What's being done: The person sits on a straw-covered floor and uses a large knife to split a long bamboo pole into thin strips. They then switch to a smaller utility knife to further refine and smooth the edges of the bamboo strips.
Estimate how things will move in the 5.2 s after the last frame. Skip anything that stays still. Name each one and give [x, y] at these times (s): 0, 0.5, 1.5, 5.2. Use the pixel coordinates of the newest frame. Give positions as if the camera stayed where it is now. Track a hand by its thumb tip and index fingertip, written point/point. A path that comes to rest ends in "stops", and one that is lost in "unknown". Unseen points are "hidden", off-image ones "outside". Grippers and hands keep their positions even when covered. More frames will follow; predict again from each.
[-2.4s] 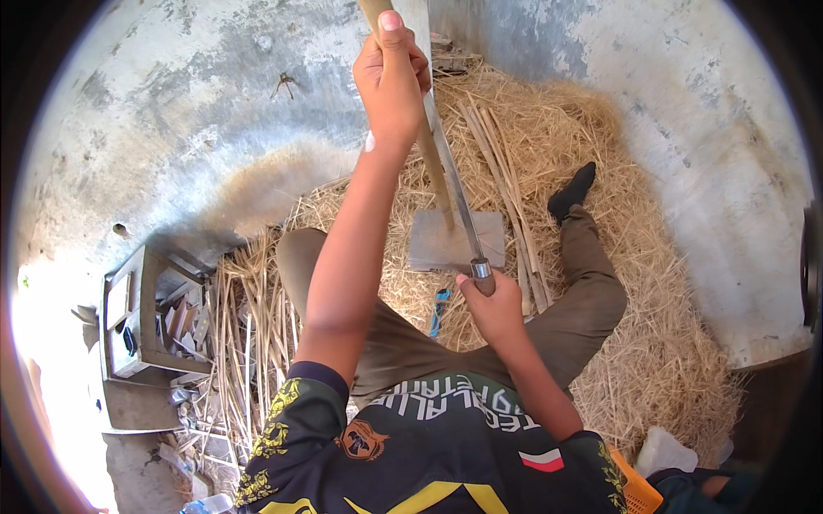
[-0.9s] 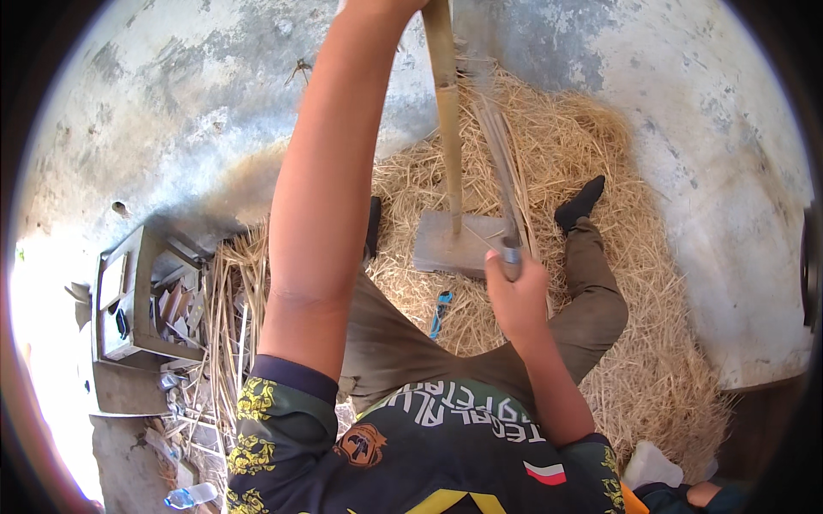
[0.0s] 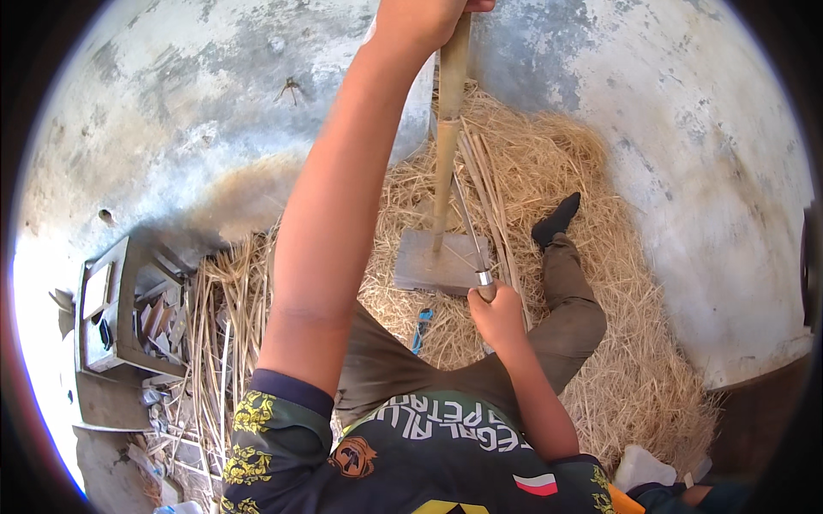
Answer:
large knife: [475, 244] [488, 216] [483, 195] [456, 227]
right hand: [471, 288]/[477, 301] [475, 275]/[482, 288] [468, 261]/[474, 273] [455, 276]/[460, 287]

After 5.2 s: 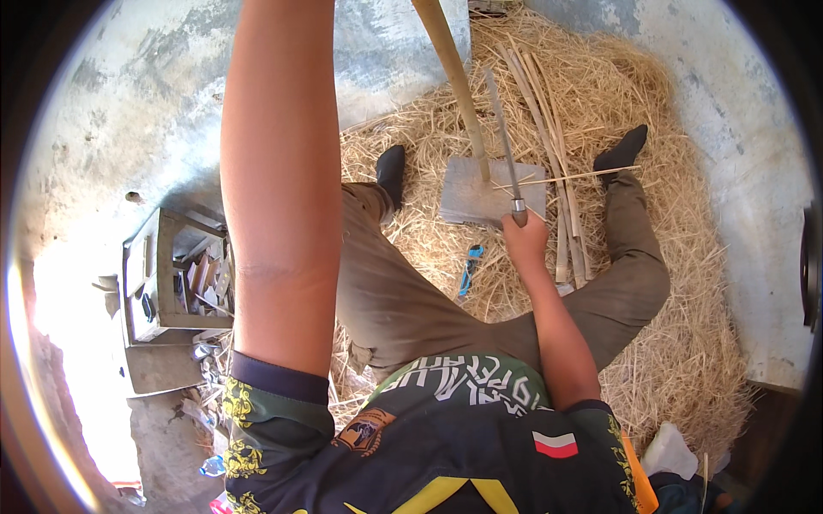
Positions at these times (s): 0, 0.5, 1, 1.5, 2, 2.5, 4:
long bamboo pole: hidden hidden [443, 52] [436, 31] [424, 32] [425, 31] [430, 24]
large knife: [508, 157] [501, 184] [597, 123] [626, 121] [623, 123] [592, 126] [573, 121]
right hand: [507, 214]/[513, 226] [507, 242]/[515, 258] [540, 223]/[539, 237] [561, 230]/[563, 249] [563, 233]/[562, 249] [557, 245]/[559, 260] [537, 242]/[539, 248]

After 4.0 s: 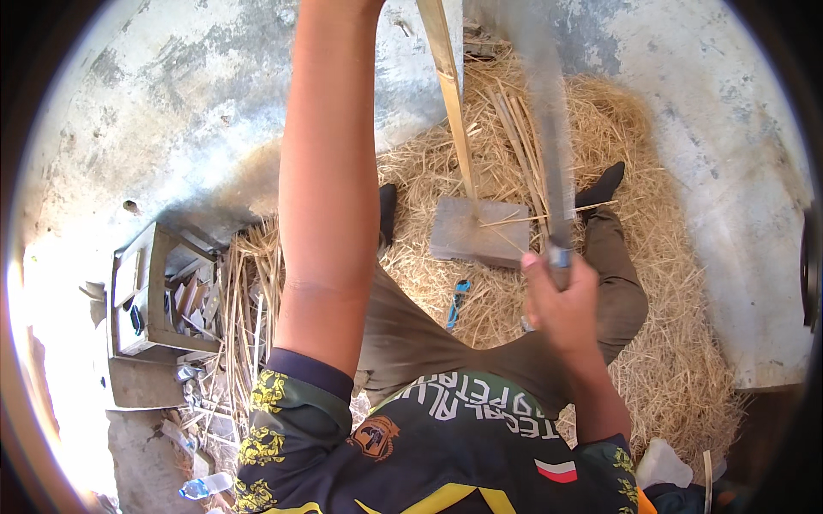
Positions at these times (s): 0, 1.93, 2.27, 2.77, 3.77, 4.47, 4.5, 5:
long bamboo pole: [447, 80] [446, 71] [446, 65] [451, 70] [443, 73] [469, 64] [469, 62] [485, 73]
large knife: [554, 161] [504, 213] [558, 154] [498, 206] [492, 198] [499, 224] [498, 220] [532, 140]
right hand: [524, 267]/[525, 273] [503, 288]/[506, 298] [534, 256]/[538, 261] [503, 271]/[511, 274] [513, 270]/[507, 286] [502, 271]/[509, 277] [503, 269]/[506, 279] [530, 246]/[525, 257]

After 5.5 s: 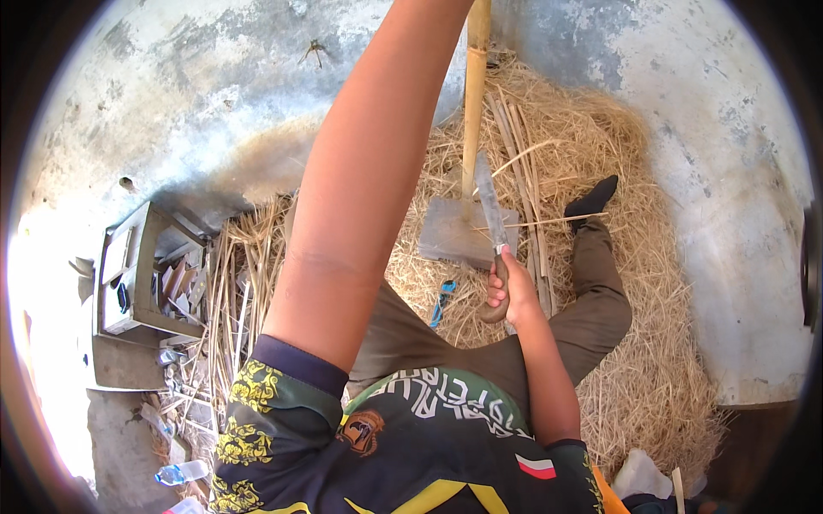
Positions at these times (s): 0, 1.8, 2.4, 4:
long bamboo pole: [476, 72] [444, 92] [424, 92] [436, 93]
large knife: [492, 216] [478, 225] [481, 247] [482, 242]
right hand: [505, 247]/[496, 269] [489, 263]/[492, 279] [488, 276]/[490, 296] [492, 270]/[488, 287]

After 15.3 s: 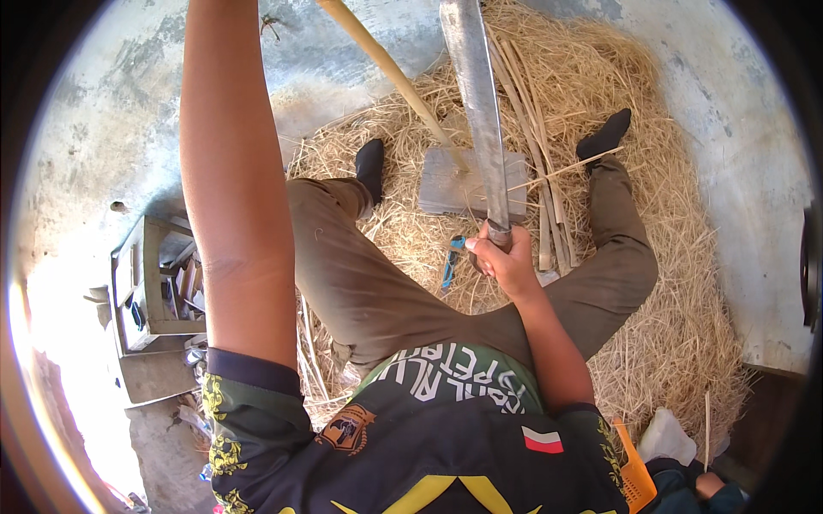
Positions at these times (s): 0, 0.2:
right hand: [470, 241]/[486, 252] [477, 223]/[485, 237]

